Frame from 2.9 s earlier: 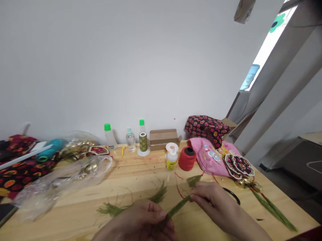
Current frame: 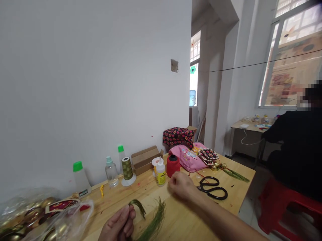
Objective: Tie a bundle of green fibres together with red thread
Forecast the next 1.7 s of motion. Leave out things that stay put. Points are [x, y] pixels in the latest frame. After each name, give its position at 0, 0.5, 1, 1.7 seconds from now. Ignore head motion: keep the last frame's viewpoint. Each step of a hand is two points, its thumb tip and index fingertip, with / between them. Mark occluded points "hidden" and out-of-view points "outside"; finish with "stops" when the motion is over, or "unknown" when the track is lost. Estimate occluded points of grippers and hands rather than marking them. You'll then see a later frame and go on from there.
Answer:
small bundle of green fibres: hidden [130, 200] [135, 205] [143, 214]
right hand: [172, 182]/[171, 185] [176, 118]/[177, 121] [180, 96]/[183, 98] [170, 205]/[166, 210]

